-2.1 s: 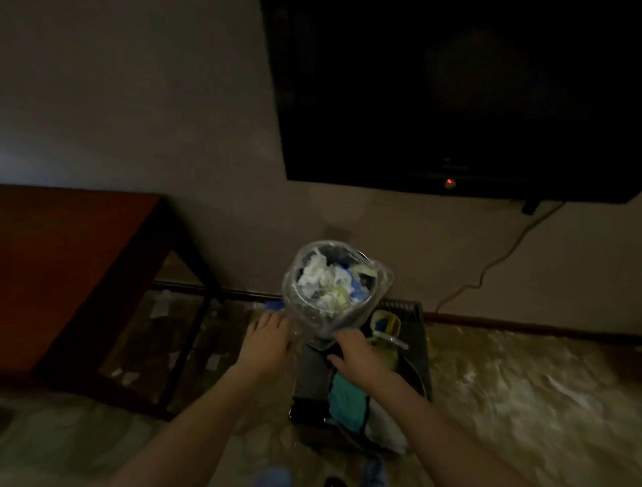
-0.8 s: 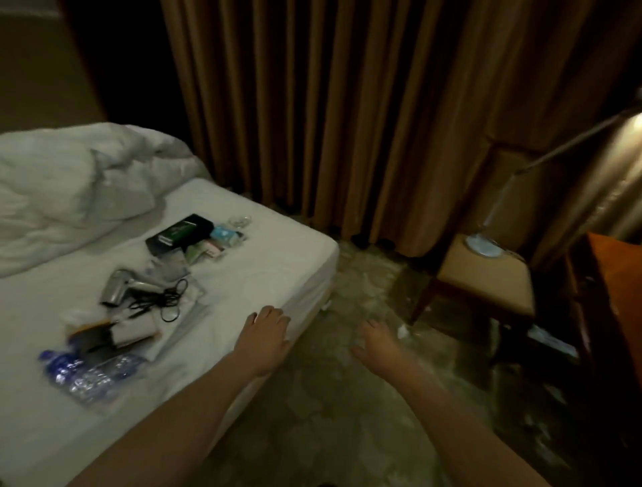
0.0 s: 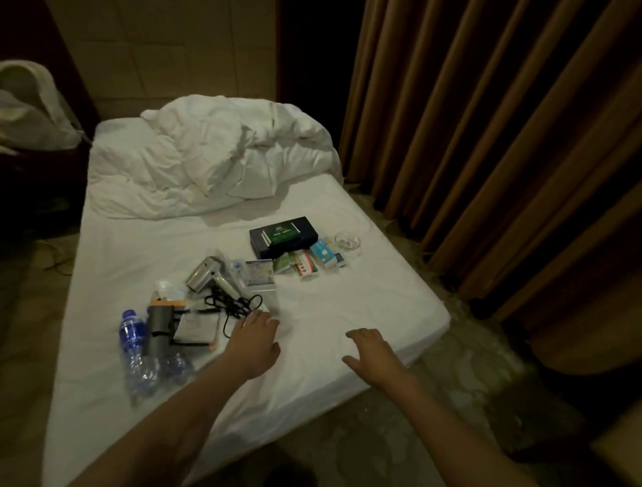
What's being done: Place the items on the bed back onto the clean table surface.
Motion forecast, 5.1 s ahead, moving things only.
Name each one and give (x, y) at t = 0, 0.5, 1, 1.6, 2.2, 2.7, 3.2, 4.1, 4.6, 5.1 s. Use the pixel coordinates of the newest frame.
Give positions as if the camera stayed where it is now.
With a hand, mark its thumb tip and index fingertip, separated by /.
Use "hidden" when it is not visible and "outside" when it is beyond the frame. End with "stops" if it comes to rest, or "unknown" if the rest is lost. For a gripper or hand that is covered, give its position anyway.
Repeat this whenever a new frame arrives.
dark blue tissue box: (284, 239) (284, 239) (284, 239) (284, 236) (284, 239) (303, 227) (403, 239) outside hidden hidden
stack of green packets: (282, 233) (282, 233) (282, 233) (281, 232) (282, 237) (281, 217) (367, 202) outside hidden hidden
left hand: (278, 338)/(279, 315) (291, 258)/(288, 245) (280, 221)/(270, 217) (280, 231)/(261, 239) (280, 235)/(270, 244) (279, 215)/(271, 217) (364, 198)/(358, 196) outside unknown
right hand: (341, 352)/(345, 326) (347, 263)/(350, 251) (317, 218)/(318, 211) (301, 225)/(308, 219) (299, 226)/(306, 225) (319, 214)/(329, 214) (428, 236)/(440, 250) unknown

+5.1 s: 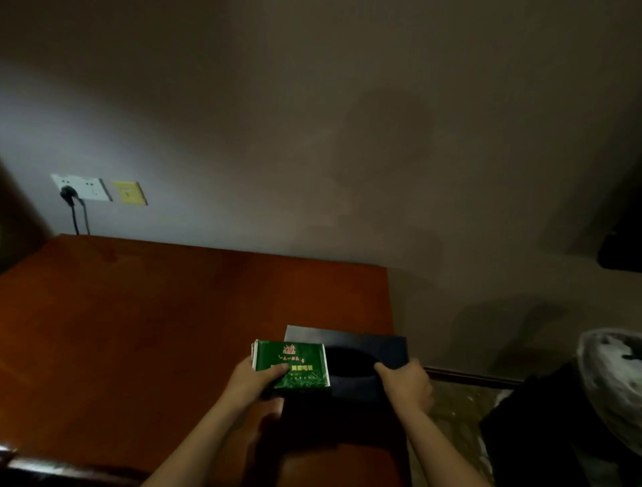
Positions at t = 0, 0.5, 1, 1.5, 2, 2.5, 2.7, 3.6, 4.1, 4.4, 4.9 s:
dark blue tissue box: (345, 367) (336, 316) (332, 298) (331, 301) (332, 298) (348, 276) stops
stack of green packets: (291, 365) (306, 321) (308, 330) (302, 337) (300, 337) (300, 337) (300, 337) (302, 331) (341, 270) (351, 253) (351, 249)
left hand: (286, 367)/(279, 361) (303, 321)/(299, 317) (306, 329)/(301, 326) (297, 328)/(275, 323) (295, 299)/(291, 296) (313, 278)/(310, 276) (312, 278)/(309, 276) (290, 337)/(285, 338) (327, 273)/(323, 276) (338, 257)/(333, 259) (328, 258)/(322, 261)
right hand: (374, 362)/(399, 364) (361, 304)/(383, 311) (354, 286)/(373, 294) (351, 287)/(369, 292) (361, 316)/(372, 308) (380, 288)/(385, 285) (380, 287)/(386, 284) (317, 338)/(317, 333) (354, 277)/(356, 279) (365, 261)/(366, 265) (370, 263)/(375, 263)

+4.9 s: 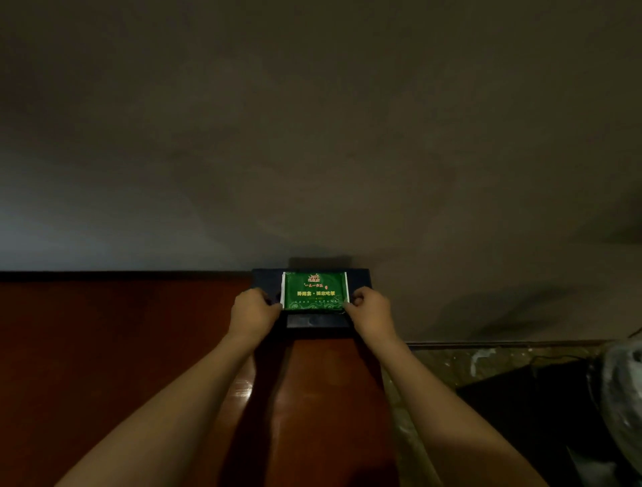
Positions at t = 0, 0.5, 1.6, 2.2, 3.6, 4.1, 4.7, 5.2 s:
left hand: (279, 302)/(269, 305) (303, 423)/(297, 398) unknown
right hand: (346, 301)/(353, 295) (400, 433)/(401, 416) unknown

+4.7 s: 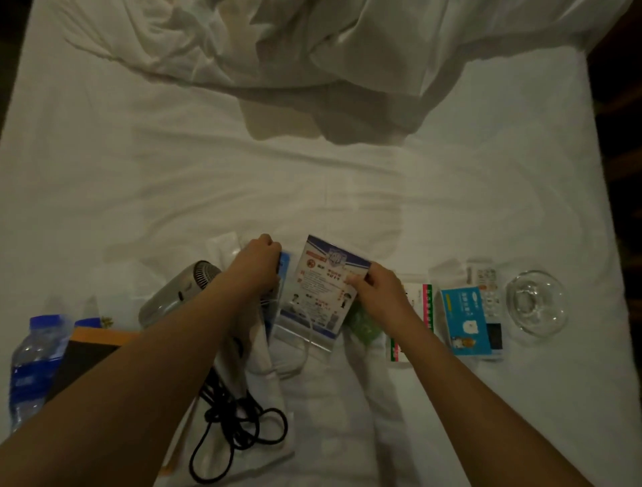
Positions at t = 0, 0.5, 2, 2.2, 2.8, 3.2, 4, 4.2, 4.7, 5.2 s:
white notice in acrylic stand: (323, 292) (321, 310) hidden hidden hidden hidden hidden hidden hidden hidden
blue notice in acrylic stand: (278, 286) (271, 304) hidden hidden hidden hidden hidden hidden hidden hidden
right hand: (349, 271)/(346, 267) (351, 286)/(346, 280) unknown

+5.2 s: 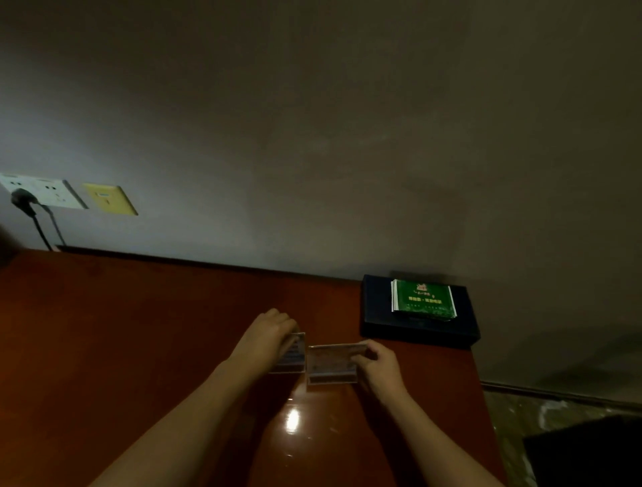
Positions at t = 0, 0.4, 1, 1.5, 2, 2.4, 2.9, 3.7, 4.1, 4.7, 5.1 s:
white notice in acrylic stand: (334, 363) (334, 364) (335, 358) (330, 311) (335, 285) (342, 278) stops
blue notice in acrylic stand: (288, 353) (271, 349) (271, 349) (271, 349) (271, 349) (271, 349) (276, 341) (280, 300) (295, 277) (301, 278) (302, 277)
left hand: (297, 329)/(300, 323) (281, 408)/(279, 391) (325, 390)/(337, 361) (327, 337)/(330, 326) (330, 317)/(333, 300) (334, 313)/(336, 295) (314, 370)/(323, 338) (267, 331)/(273, 299) (281, 317)/(285, 281) (289, 318)/(289, 283) (274, 335)/(278, 320)
right hand: (353, 356)/(347, 352) (346, 410)/(341, 393) (339, 405)/(335, 363) (329, 345)/(327, 318) (336, 324)/(336, 298) (341, 318)/(347, 291) (339, 354)/(327, 323) (292, 336)/(282, 305) (301, 317)/(299, 285) (306, 317)/(304, 287) (329, 332)/(320, 316)

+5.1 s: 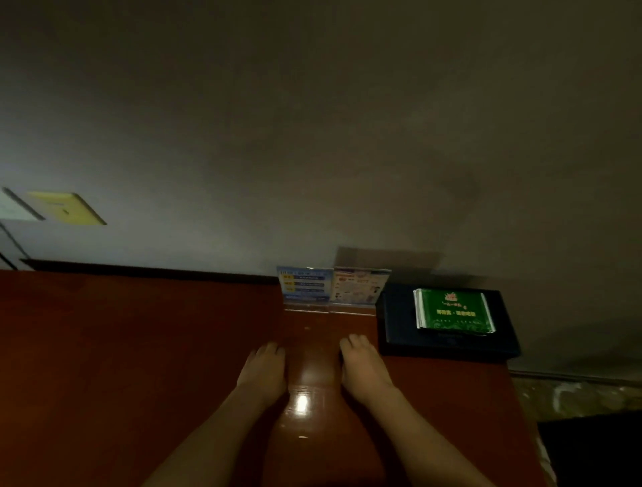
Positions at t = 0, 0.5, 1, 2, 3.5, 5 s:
left hand: (281, 366)/(285, 344) outside/(348, 459) outside unknown
right hand: (346, 358)/(334, 338) outside/(445, 481) outside unknown

